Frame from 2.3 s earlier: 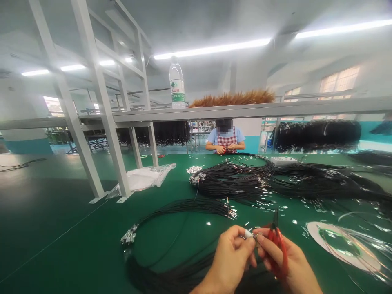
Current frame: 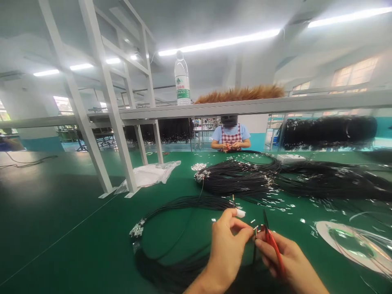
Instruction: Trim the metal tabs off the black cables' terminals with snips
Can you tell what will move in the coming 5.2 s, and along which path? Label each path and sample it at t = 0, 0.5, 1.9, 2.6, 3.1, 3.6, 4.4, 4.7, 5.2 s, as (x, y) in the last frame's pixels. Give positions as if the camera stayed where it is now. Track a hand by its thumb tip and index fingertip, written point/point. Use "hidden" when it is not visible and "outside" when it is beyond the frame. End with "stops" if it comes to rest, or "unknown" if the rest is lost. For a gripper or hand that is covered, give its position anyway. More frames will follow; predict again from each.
red-handled snips: (270, 238) (269, 241) (282, 242) (285, 246) (294, 237) (303, 228) (301, 239) (306, 238) (306, 237)
black cable with metal terminal: (255, 236) (255, 237) (255, 236) (257, 240) (258, 244) (230, 211) hidden hidden hidden
left hand: (253, 231)/(246, 219) (251, 231)/(247, 219) (249, 233)/(245, 216) (252, 236)/(248, 220) (252, 238)/(253, 227) (226, 219)/(234, 221) (233, 247)/(241, 246) (240, 246)/(243, 246) (245, 240)/(250, 239)
right hand: (253, 237)/(256, 245) (251, 239)/(255, 246) (283, 252)/(288, 249) (300, 255)/(298, 262) unknown

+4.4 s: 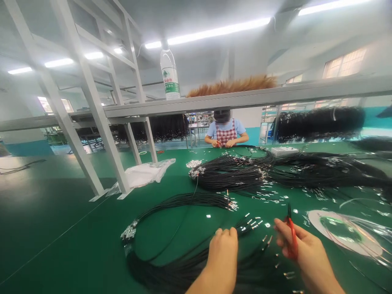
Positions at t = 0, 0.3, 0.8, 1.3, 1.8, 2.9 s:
red-handled snips: (292, 231) (296, 230) (296, 230) (301, 229) (298, 230) (292, 231)
black cable with metal terminal: hidden (242, 232) (244, 228) (264, 233) stops
left hand: (226, 243)/(235, 241) (234, 241)/(237, 242) (237, 237)/(243, 235) (260, 243)/(260, 246) (263, 240)/(264, 249) (259, 238)/(267, 245)
right hand: (272, 219)/(274, 228) (278, 218)/(278, 225) (275, 219)/(274, 225) (278, 224)/(271, 222) (275, 227)/(269, 227) (268, 227)/(268, 232)

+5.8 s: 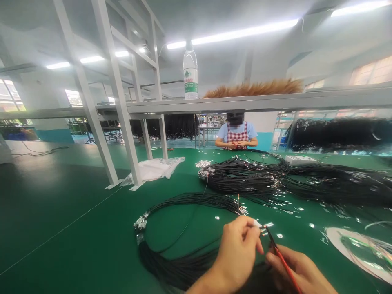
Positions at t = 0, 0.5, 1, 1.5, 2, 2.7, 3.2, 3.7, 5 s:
red-handled snips: hidden hidden (299, 244) (302, 242) (302, 241) (297, 243) (298, 249) (290, 257) hidden
black cable with metal terminal: (262, 229) (274, 239) (277, 244) (278, 250) (274, 243) (269, 236) (275, 245) (272, 248) (287, 272)
left hand: (256, 230)/(262, 238) (263, 239)/(269, 248) (268, 252)/(273, 249) (282, 251)/(277, 262) (265, 245)/(271, 255) (268, 243)/(266, 235) (276, 250)/(270, 233) (270, 242)/(262, 227) (276, 258)/(282, 249)

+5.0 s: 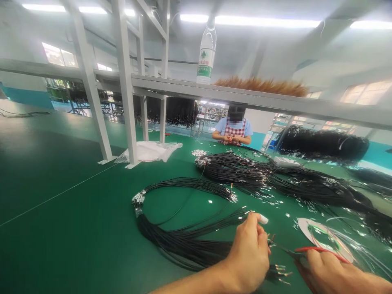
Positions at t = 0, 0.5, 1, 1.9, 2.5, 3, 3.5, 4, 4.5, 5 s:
red-handled snips: hidden hidden (307, 235) (282, 226) (281, 220) (280, 221) (272, 230) (269, 232) (313, 231) (276, 232)
black cable with metal terminal: (270, 243) (275, 247) (245, 204) hidden hidden hidden hidden hidden hidden hidden
black cable with metal terminal: hidden hidden hidden (247, 211) (260, 218) (260, 220) (254, 207) (257, 206) (256, 206) (251, 210)
left hand: (263, 233)/(269, 227) (271, 244)/(278, 242) (245, 209)/(250, 214) (242, 215)/(246, 219) (256, 219)/(256, 222) (257, 220)/(257, 225) (254, 209)/(252, 211) (257, 204)/(253, 210) (258, 208)/(256, 213) (249, 207)/(251, 212)

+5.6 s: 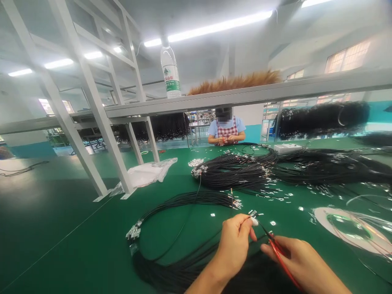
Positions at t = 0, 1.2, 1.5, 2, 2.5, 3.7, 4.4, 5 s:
red-handled snips: (276, 250) (279, 251) (281, 255) (282, 254) (284, 257) (292, 235) (290, 234) (294, 233)
black cable with metal terminal: (252, 216) (259, 224) (260, 227) (261, 226) (262, 227) (274, 239) (267, 233) (272, 235)
left hand: (251, 218)/(256, 240) (259, 228)/(258, 246) (262, 234)/(260, 248) (265, 234)/(261, 248) (265, 232)/(263, 248) (279, 240)/(277, 251) (265, 236)/(268, 247) (269, 229)/(272, 240)
right hand: (261, 244)/(284, 262) (266, 250)/(283, 264) (267, 251)/(282, 264) (266, 251)/(281, 265) (266, 253)/(280, 265) (273, 230)/(273, 237) (271, 233)/(272, 239) (276, 227)/(276, 230)

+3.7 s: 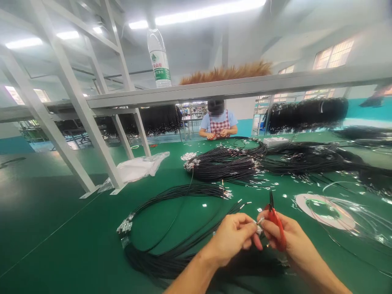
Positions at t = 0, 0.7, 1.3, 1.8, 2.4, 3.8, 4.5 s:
red-handled snips: (274, 220) (272, 219) (276, 218) (264, 224) (262, 225) (258, 230) (261, 229)
black cable with metal terminal: (258, 224) (252, 219) (257, 220) (256, 222) (250, 222) stops
left hand: (262, 225)/(260, 234) (250, 222)/(253, 232) (254, 216)/(257, 225) (255, 218)/(253, 213) (253, 217)/(249, 209) (250, 228)/(249, 203) (248, 227)/(253, 210)
right hand: (258, 216)/(258, 223) (256, 219)/(257, 224) (260, 213)/(261, 216) (249, 221)/(250, 231) (247, 225)/(246, 240) (240, 233)/(247, 246) (246, 232)/(254, 245)

